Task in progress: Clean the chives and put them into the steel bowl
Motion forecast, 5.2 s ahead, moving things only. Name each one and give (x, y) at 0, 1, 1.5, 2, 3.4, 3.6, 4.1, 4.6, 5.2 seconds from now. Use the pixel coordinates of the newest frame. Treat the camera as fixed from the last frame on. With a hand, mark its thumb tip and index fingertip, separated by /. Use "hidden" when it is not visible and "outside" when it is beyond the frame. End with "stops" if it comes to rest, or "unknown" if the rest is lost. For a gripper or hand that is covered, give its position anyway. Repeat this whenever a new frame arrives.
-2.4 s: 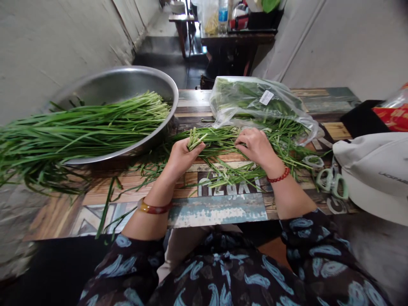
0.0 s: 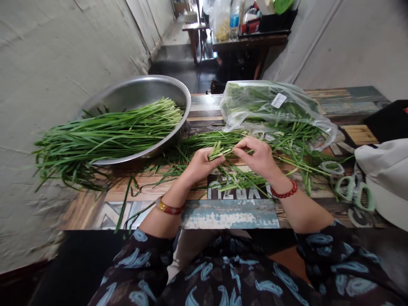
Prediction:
bunch of chives: (214, 154) (219, 161) (209, 150) (203, 147) (214, 156) (214, 155) (210, 153) (210, 154) (214, 156)
left hand: (226, 159)/(221, 163) (216, 163)/(219, 164) (217, 152)/(213, 159) (217, 146)/(217, 149) (228, 160)/(225, 165) (228, 160)/(225, 163) (223, 157)/(216, 162) (223, 157)/(216, 162) (227, 161)/(220, 165)
right hand: (235, 149)/(235, 155) (234, 147)/(233, 151) (257, 140)/(255, 140) (246, 148)/(244, 151) (228, 155)/(229, 153) (228, 157)/(229, 149) (250, 145)/(245, 140) (240, 154)/(240, 158) (231, 150)/(230, 152)

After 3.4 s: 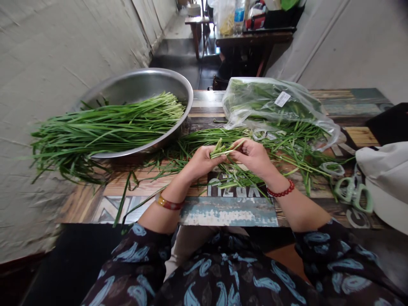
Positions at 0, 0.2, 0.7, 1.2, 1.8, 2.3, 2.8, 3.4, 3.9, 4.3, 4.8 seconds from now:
bunch of chives: (214, 153) (215, 152) (210, 150) (210, 150) (214, 152) (211, 150) (216, 153) (169, 139) (164, 154) (74, 151) (150, 154)
left hand: (229, 157)/(225, 162) (229, 157)/(226, 161) (224, 154)/(216, 159) (224, 154)/(216, 159) (228, 158)/(221, 162) (226, 155)/(219, 159) (231, 158)/(222, 162) (162, 104)/(173, 121) (97, 57)/(139, 113) unknown
right hand: (229, 152)/(230, 150) (229, 154)/(230, 146) (251, 143)/(246, 137) (241, 151)/(241, 156) (232, 147)/(231, 150) (245, 146)/(247, 137) (236, 146)/(234, 148) (234, 147)/(231, 132) (155, 176)/(155, 156) (248, 152)/(252, 158) (174, 188)/(167, 140)

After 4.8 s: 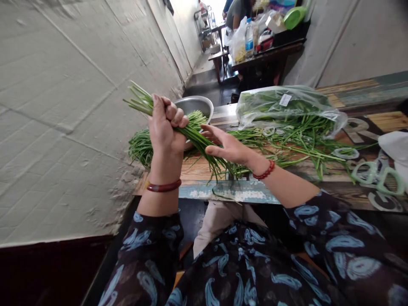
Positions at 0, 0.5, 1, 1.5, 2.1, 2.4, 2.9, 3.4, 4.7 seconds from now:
bunch of chives: (190, 133) (137, 127) (175, 126) (171, 129) hidden hidden hidden hidden hidden
pile of loose chives: (241, 136) (241, 136) (241, 136) (241, 136) (241, 136) (243, 131) (239, 137) (230, 138) (230, 138)
left hand: (155, 85)/(171, 107) (111, 54)/(123, 83) (193, 119)/(187, 105) (191, 135)/(192, 114) (231, 132)/(234, 123) (236, 141)/(234, 136) (230, 148)/(235, 138) (226, 140)/(231, 139) (240, 139)/(241, 144)
right hand: (201, 152)/(197, 130) (222, 163)/(224, 168) (222, 168)/(220, 169) (222, 168)/(221, 168) (223, 168)/(223, 168) (224, 168)/(225, 167) (221, 171)/(225, 170) (260, 121)/(256, 123) (254, 126)/(251, 122)

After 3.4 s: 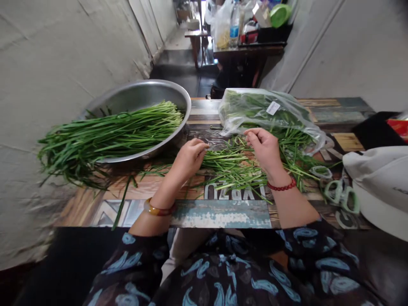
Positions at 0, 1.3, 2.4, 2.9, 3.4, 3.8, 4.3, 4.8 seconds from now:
small bunch of chives: hidden (220, 152) (216, 151) (224, 153) (226, 151) (224, 151) (225, 152) (211, 140)
left hand: (207, 150)/(213, 149) (225, 152)/(225, 158) (222, 150)/(225, 153) (226, 154)/(226, 156) (224, 153)/(223, 157) (223, 152)/(224, 155) (225, 152)/(224, 156) (210, 144)/(213, 146)
right hand: (249, 133)/(244, 133) (243, 139)/(239, 133) (268, 130)/(262, 131) (231, 151)/(233, 154) (249, 134)/(249, 140) (253, 138)/(249, 136) (244, 138)/(245, 144) (251, 141)/(250, 142)

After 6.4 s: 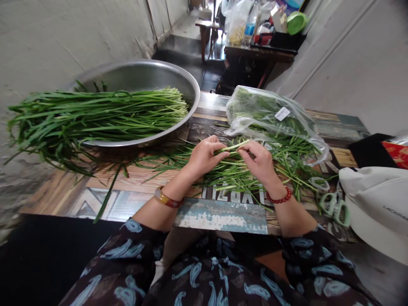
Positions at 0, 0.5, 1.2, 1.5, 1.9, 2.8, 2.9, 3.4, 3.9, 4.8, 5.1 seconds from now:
small bunch of chives: (221, 150) (222, 149) (227, 151) (226, 151) (228, 154) (208, 132) (204, 132) (214, 144) (217, 148) (212, 141) (223, 154)
left hand: (229, 153)/(227, 153) (227, 151)/(223, 159) (230, 154)/(225, 160) (228, 153)/(223, 159) (227, 152)/(225, 158) (213, 137)/(210, 141) (209, 134)/(207, 141) (222, 146)/(221, 152) (224, 156)/(221, 157) (218, 140)/(217, 147) (227, 155)/(225, 160)
right hand: (240, 150)/(238, 154) (256, 140)/(251, 144) (242, 148)/(241, 149) (254, 140)/(250, 144) (244, 144)/(243, 149) (243, 148)/(242, 156) (235, 158)/(236, 162) (238, 153)/(237, 158) (249, 143)/(245, 148) (248, 145)/(246, 144) (249, 144)/(242, 143)

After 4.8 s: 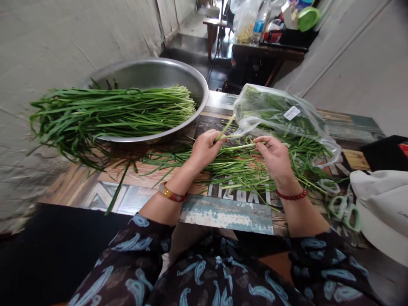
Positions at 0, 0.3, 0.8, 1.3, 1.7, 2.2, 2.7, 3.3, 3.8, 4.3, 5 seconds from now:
small bunch of chives: (219, 139) (230, 152) (220, 138) (219, 142) (219, 142) (223, 147) (221, 143) (226, 148) (211, 137) (211, 137) (220, 145)
left hand: (225, 138)/(224, 145) (234, 153)/(232, 158) (221, 141)/(225, 139) (226, 141)/(220, 147) (227, 140)/(222, 148) (233, 153)/(231, 155) (228, 148)/(226, 151) (234, 153)/(230, 157) (219, 137)/(220, 138) (220, 134)/(219, 141) (234, 147)/(230, 153)
right hand: (256, 143)/(253, 142) (257, 143)/(250, 141) (251, 148)/(246, 149) (250, 151)/(244, 149) (252, 148)/(249, 148) (252, 145)/(250, 146) (258, 141)/(257, 142) (246, 148)/(246, 153) (262, 142)/(261, 137) (251, 157)/(248, 157) (254, 145)/(252, 151)

